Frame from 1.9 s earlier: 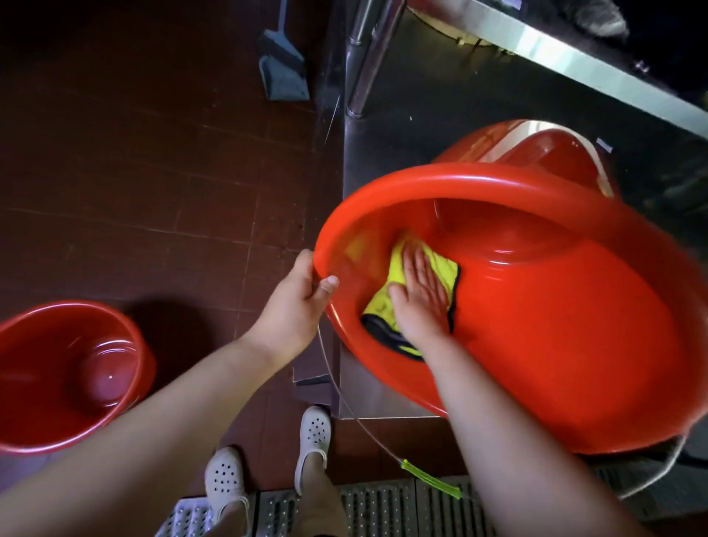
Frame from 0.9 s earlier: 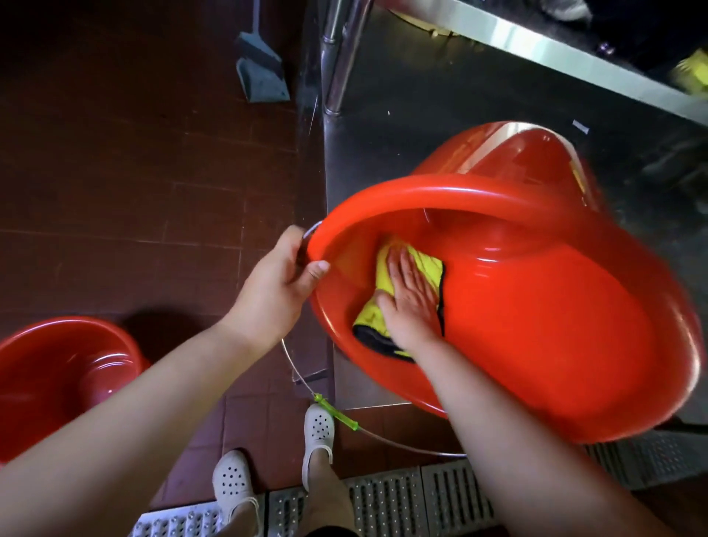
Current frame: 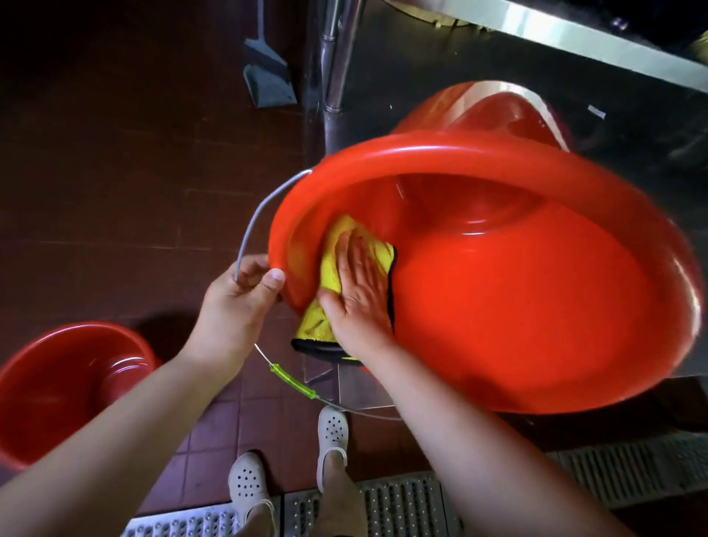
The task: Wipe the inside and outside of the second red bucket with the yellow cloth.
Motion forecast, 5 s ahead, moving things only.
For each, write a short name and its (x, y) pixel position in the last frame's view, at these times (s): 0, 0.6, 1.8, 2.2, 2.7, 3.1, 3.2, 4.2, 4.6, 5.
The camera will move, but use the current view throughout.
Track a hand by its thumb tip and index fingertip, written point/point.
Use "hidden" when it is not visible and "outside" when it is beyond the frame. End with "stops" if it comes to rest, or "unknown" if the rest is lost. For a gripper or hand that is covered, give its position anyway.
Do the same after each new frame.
red bucket with wire handle: (487, 252) (463, 242) (475, 246) (475, 254) (475, 255) (477, 268) (467, 266) (476, 261) (453, 249) (455, 236)
yellow cloth with black trim: (346, 290) (416, 253) (406, 254) (354, 292) (421, 258) (344, 317) (361, 309) (411, 266) (360, 295) (408, 249)
left hand: (281, 271)/(283, 265) (260, 251)/(267, 231) (288, 289)/(291, 281) (273, 272)/(272, 264) (280, 252)/(278, 241) (281, 276)/(278, 270) (271, 271)/(268, 265) (311, 276)/(299, 250) (284, 254)/(278, 231) (288, 247)/(270, 216)
right hand: (319, 287)/(339, 236) (386, 241)/(402, 209) (382, 240)/(400, 211) (328, 296)/(338, 243) (396, 247)/(411, 215) (318, 328)/(327, 269) (335, 314)/(340, 259) (384, 255)/(399, 221) (331, 301)/(333, 246) (381, 240)/(392, 207)

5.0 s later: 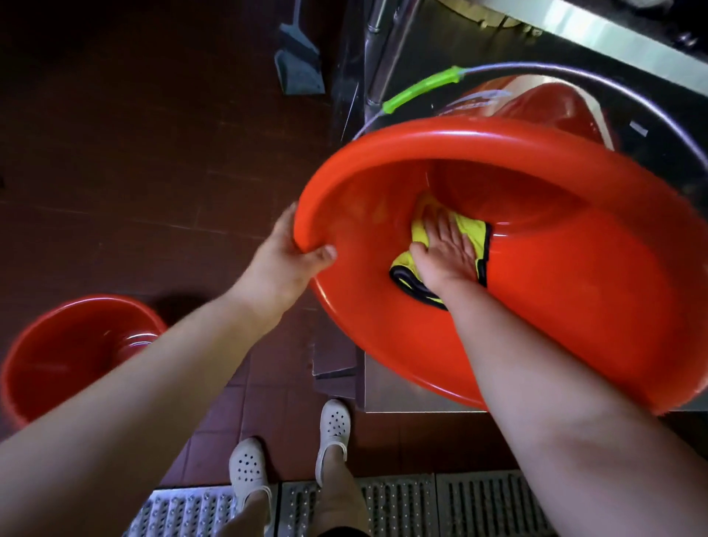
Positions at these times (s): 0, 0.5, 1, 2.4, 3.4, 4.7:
red bucket with wire handle: (509, 249) (518, 270) (533, 269) (515, 281) (585, 233) (601, 208)
yellow cloth with black trim: (442, 255) (383, 305) (449, 255) (372, 312) (423, 278) (491, 266)
left hand: (333, 244)/(315, 210) (333, 259)/(328, 256) (357, 227)/(333, 211) (319, 282)/(321, 272) (359, 197)/(342, 198) (341, 188)/(331, 191)
right hand: (416, 243)/(430, 210) (358, 317)/(365, 256) (428, 245)/(444, 210) (345, 321)/(362, 257) (404, 257)/(413, 216) (457, 272)/(442, 224)

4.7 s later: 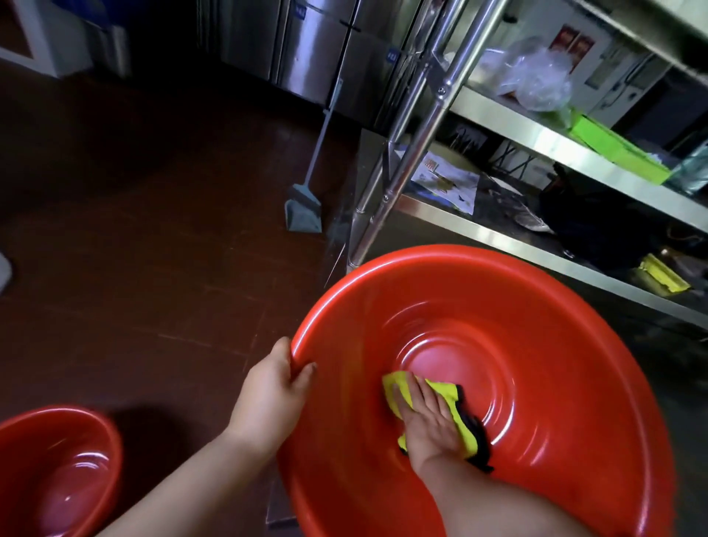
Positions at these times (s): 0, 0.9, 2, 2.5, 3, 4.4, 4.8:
red bucket with wire handle: (478, 393) (464, 384) (454, 369) (437, 359) (454, 362) (455, 372) (455, 386)
yellow cloth with black trim: (434, 416) (437, 367) (429, 366) (446, 346) (434, 380) (377, 387) (457, 257)
left hand: (311, 358)/(304, 360) (308, 366)/(304, 365) (320, 335)/(309, 348) (294, 361)/(288, 376) (343, 322)/(342, 302) (316, 332)/(313, 333) (326, 322)/(326, 317)
right hand: (407, 419)/(395, 375) (412, 358)/(411, 322) (384, 377)/(374, 359) (424, 343)/(444, 311) (383, 377)/(371, 344) (372, 364)/(382, 359) (452, 275)/(470, 221)

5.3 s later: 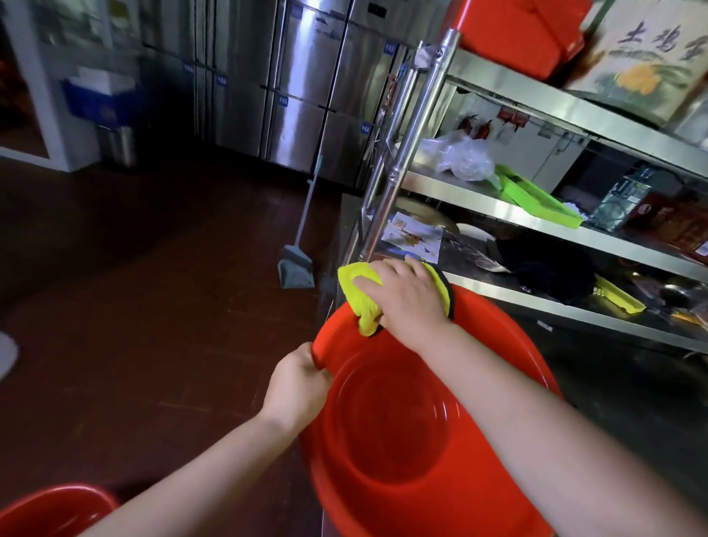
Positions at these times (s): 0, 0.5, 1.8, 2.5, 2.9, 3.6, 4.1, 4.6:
red bucket with wire handle: (426, 410) (445, 432) (421, 428) (386, 389) (421, 428) (400, 409) (386, 361) (423, 364)
yellow cloth with black trim: (382, 293) (440, 308) (431, 302) (454, 314) (454, 311) (451, 297) (486, 390) (493, 445)
left hand: (322, 373)/(325, 367) (350, 383)/(332, 386) (336, 348)/(321, 304) (307, 334)/(304, 330) (351, 336)/(345, 325) (330, 321)/(331, 314) (309, 320)/(305, 325) (356, 339)/(341, 342)
right hand: (383, 314)/(355, 279) (426, 315)/(427, 278) (430, 311)/(424, 276) (446, 313)/(463, 287) (445, 314)/(443, 278) (445, 320)/(460, 282) (479, 392)/(508, 359) (488, 439)/(502, 396)

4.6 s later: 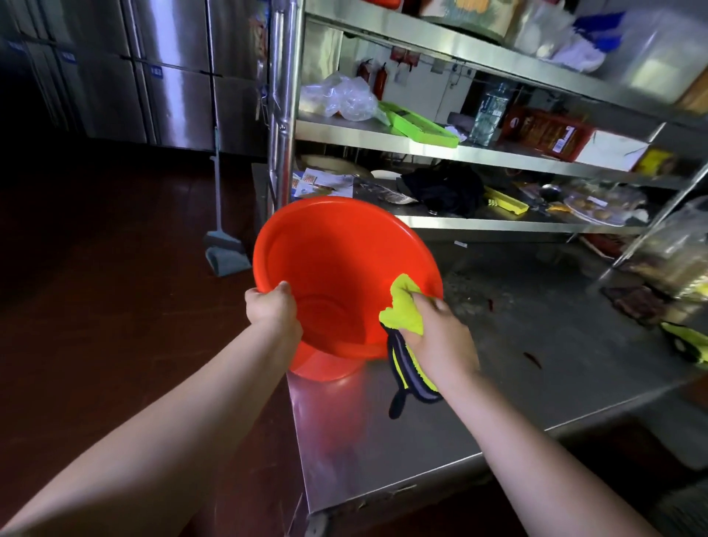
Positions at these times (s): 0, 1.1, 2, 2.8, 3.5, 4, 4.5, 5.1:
red bucket with wire handle: (345, 288) (378, 332) (375, 366) (371, 371) (365, 358) (363, 361) (371, 366) (372, 378)
yellow cloth with black trim: (407, 330) (461, 323) (385, 298) (392, 325) (411, 397) (375, 305) (393, 390) (390, 336)
left hand: (280, 282)/(268, 290) (367, 239)/(359, 239) (339, 259)/(346, 261) (346, 254)/(334, 253) (345, 258)/(335, 253) (320, 261)/(329, 264) (330, 262)/(340, 272) (335, 269)/(333, 281)
right hand: (403, 326)/(408, 291) (456, 345)/(471, 304) (381, 318)/(369, 286) (386, 313)/(375, 283) (404, 429)/(378, 387) (363, 311)/(343, 292) (385, 429)/(356, 399) (374, 350)/(356, 330)

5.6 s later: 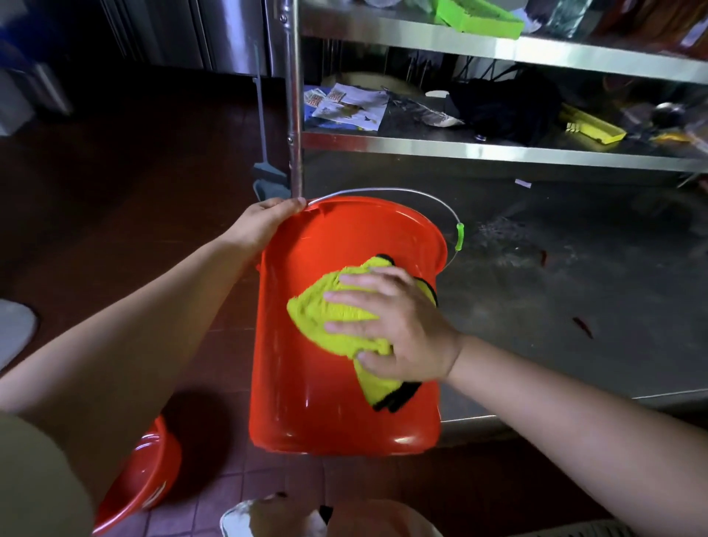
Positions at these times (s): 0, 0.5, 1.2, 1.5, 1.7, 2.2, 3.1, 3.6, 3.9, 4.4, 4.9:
red bucket with wire handle: (347, 327) (350, 327) (352, 345) (366, 334) (371, 323) (369, 323) (350, 317) (345, 311) (348, 297) stops
yellow cloth with black trim: (363, 323) (364, 252) (368, 345) (375, 254) (373, 246) (387, 333) (364, 293) (359, 301) (348, 223) (358, 340) (357, 219)
left hand: (306, 200)/(307, 213) (310, 195)/(308, 184) (347, 193)/(338, 214) (341, 182)/(332, 215) (318, 176)/(321, 196) (365, 188)/(358, 198) (313, 192)/(311, 213) (316, 185)/(320, 197) (306, 177)/(311, 187) (320, 181)/(334, 174) (318, 166)/(318, 168)
right hand: (351, 346)/(326, 326) (349, 262)/(330, 241) (353, 368)/(327, 344) (365, 261)/(345, 240) (359, 252)/(342, 233) (359, 364)/(343, 326) (339, 310)/(327, 283) (342, 322)/(323, 303) (335, 225)/(321, 206) (338, 376)/(316, 351) (347, 219)/(333, 202)

